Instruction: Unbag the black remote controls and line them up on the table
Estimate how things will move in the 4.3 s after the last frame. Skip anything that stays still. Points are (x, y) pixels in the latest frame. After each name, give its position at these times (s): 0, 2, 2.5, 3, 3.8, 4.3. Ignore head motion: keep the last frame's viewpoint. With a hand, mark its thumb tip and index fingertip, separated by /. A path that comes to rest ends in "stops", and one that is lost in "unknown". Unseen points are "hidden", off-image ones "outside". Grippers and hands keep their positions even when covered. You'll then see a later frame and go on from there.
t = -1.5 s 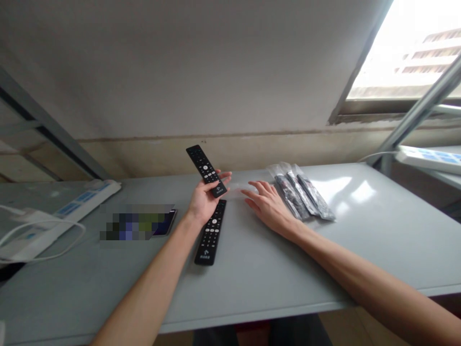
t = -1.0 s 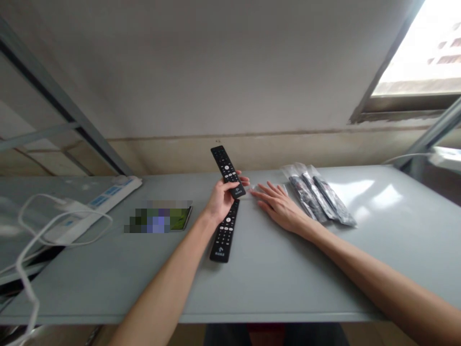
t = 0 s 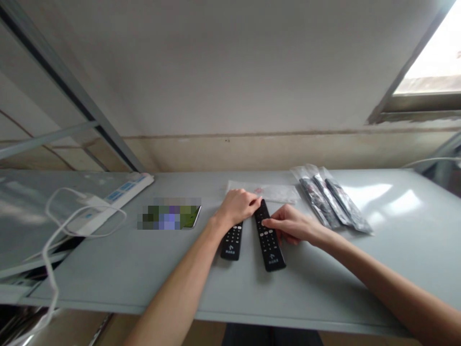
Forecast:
black remote control: (268, 235) (244, 230) stops
right hand: (262, 223)/(279, 239) (259, 224)/(252, 218) (259, 225)/(251, 217) (260, 224)/(251, 216) (273, 206)/(261, 197) (271, 204)/(265, 194)

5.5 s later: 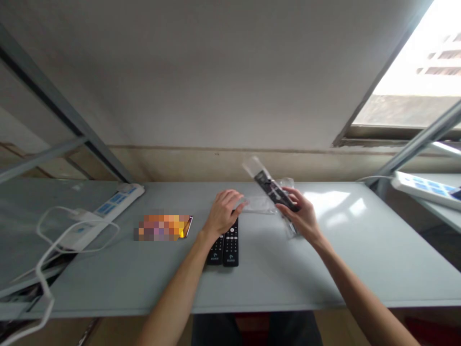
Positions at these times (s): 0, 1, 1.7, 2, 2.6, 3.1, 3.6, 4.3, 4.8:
black remote control: (277, 192) (252, 196) (243, 193) (237, 187) (219, 191) (214, 192) (218, 192) (219, 194) (252, 216)
clear plastic bag: (272, 186) (248, 196) (274, 174) (286, 177) (259, 198) (253, 200) (247, 203) stops
left hand: (243, 204)/(244, 198) (225, 188)/(230, 189) (232, 194)/(232, 191) (227, 191)/(225, 189) (224, 194)/(223, 188) (218, 191)/(217, 180) (222, 191)/(224, 183) (224, 193)/(224, 187) (260, 224)/(261, 202)
right hand: (279, 203)/(282, 191) (275, 192)/(268, 195) (299, 154)/(295, 157) (321, 168)/(317, 170) (284, 191)/(286, 191) (278, 193)/(282, 190) (272, 194)/(277, 187) (262, 210)/(256, 210) (258, 207)/(258, 216)

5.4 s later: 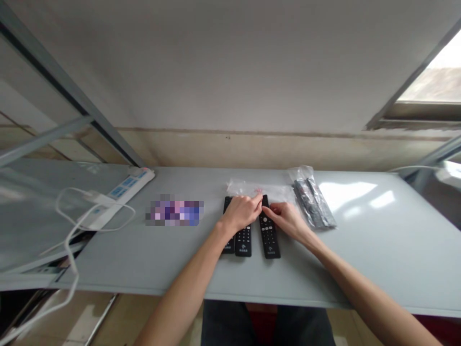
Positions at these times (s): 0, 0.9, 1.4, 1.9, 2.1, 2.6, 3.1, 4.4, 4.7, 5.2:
black remote control: (321, 203) (315, 194) (313, 190) (323, 189) (306, 183) (270, 191) (269, 183) (250, 172) (238, 168) (235, 169)
clear plastic bag: (319, 198) (319, 198) (310, 184) (320, 184) (302, 176) (262, 187) (261, 182) (322, 157) (285, 181) (275, 183)
left hand: (259, 204)/(259, 201) (259, 205)/(258, 207) (259, 207)/(258, 209) (261, 206)/(259, 208) (264, 199)/(262, 198) (258, 184)/(258, 190) (248, 179)/(245, 177) (238, 176)/(234, 178) (238, 179)/(236, 174) (240, 177)/(240, 175)
right hand: (262, 209)/(273, 221) (293, 190)/(294, 194) (313, 191)/(303, 181) (317, 187)/(318, 176) (301, 188)/(302, 169) (280, 197)/(288, 177) (298, 181)/(283, 183) (378, 146)/(359, 147) (326, 171)/(321, 170) (296, 181)/(302, 174)

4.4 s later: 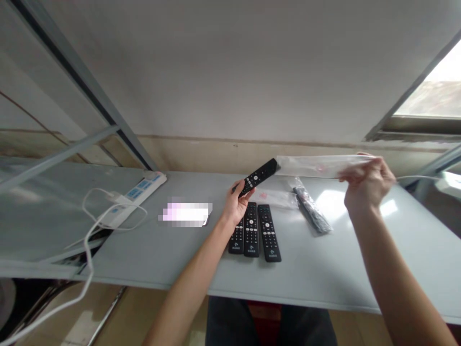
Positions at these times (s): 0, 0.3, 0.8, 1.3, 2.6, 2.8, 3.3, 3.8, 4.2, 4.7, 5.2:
black remote control: (257, 178) (246, 174) (243, 175) (239, 176) (296, 223) (293, 235) (280, 235) stops
black remote control: (311, 210) (311, 210) (311, 210) (311, 210) (311, 210) (311, 210) (311, 210) (311, 210) (319, 204) (296, 188) (297, 201)
clear plastic bag: (323, 166) (290, 187) (281, 188) (269, 195) stops
clear plastic bag: (309, 207) (309, 207) (309, 207) (309, 207) (309, 207) (309, 207) (309, 207) (309, 207) (316, 200) (287, 183) (285, 198)
left hand: (246, 181)/(242, 183) (246, 184)/(245, 179) (249, 182)/(247, 180) (246, 182)/(244, 179) (278, 225)/(265, 224) (275, 228)/(263, 222) (274, 222)/(261, 222) (270, 218)/(262, 220) (270, 215)/(264, 218) (264, 194)/(261, 189) (266, 190)/(264, 189)
right hand: (374, 157)/(357, 157) (327, 179)/(323, 178) (300, 187)/(305, 181) (282, 203)/(273, 193) (287, 210)/(300, 220) (286, 223)/(301, 231) (277, 221)/(293, 242) (309, 199)/(312, 194) (323, 211)/(330, 219) (308, 190)/(307, 195) (302, 199)/(299, 204)

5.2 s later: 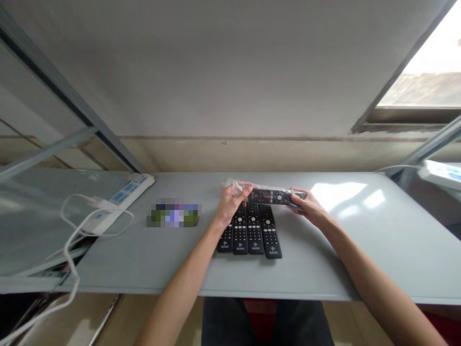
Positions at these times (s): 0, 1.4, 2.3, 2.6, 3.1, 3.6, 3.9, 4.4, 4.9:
black remote control: (274, 197) (254, 185) (235, 170) (229, 173) (228, 176) (275, 194) (298, 214) (294, 232) (289, 231)
clear plastic bag: (265, 194) (297, 167) (268, 187) (259, 191) stops
left hand: (252, 187)/(252, 186) (245, 184)/(244, 185) (239, 181)/(237, 180) (238, 182)/(237, 179) (236, 184)/(234, 182) (265, 200)/(262, 209) (264, 207)/(254, 214) (267, 223)/(255, 220) (263, 216)/(257, 218)
right hand: (289, 194)/(288, 200) (336, 144)/(329, 154) (288, 182)/(294, 175) (281, 187)/(288, 172) (271, 198)/(266, 185) (279, 186)/(279, 198) (282, 200)/(294, 207) (281, 217)/(299, 228) (280, 209)/(294, 226)

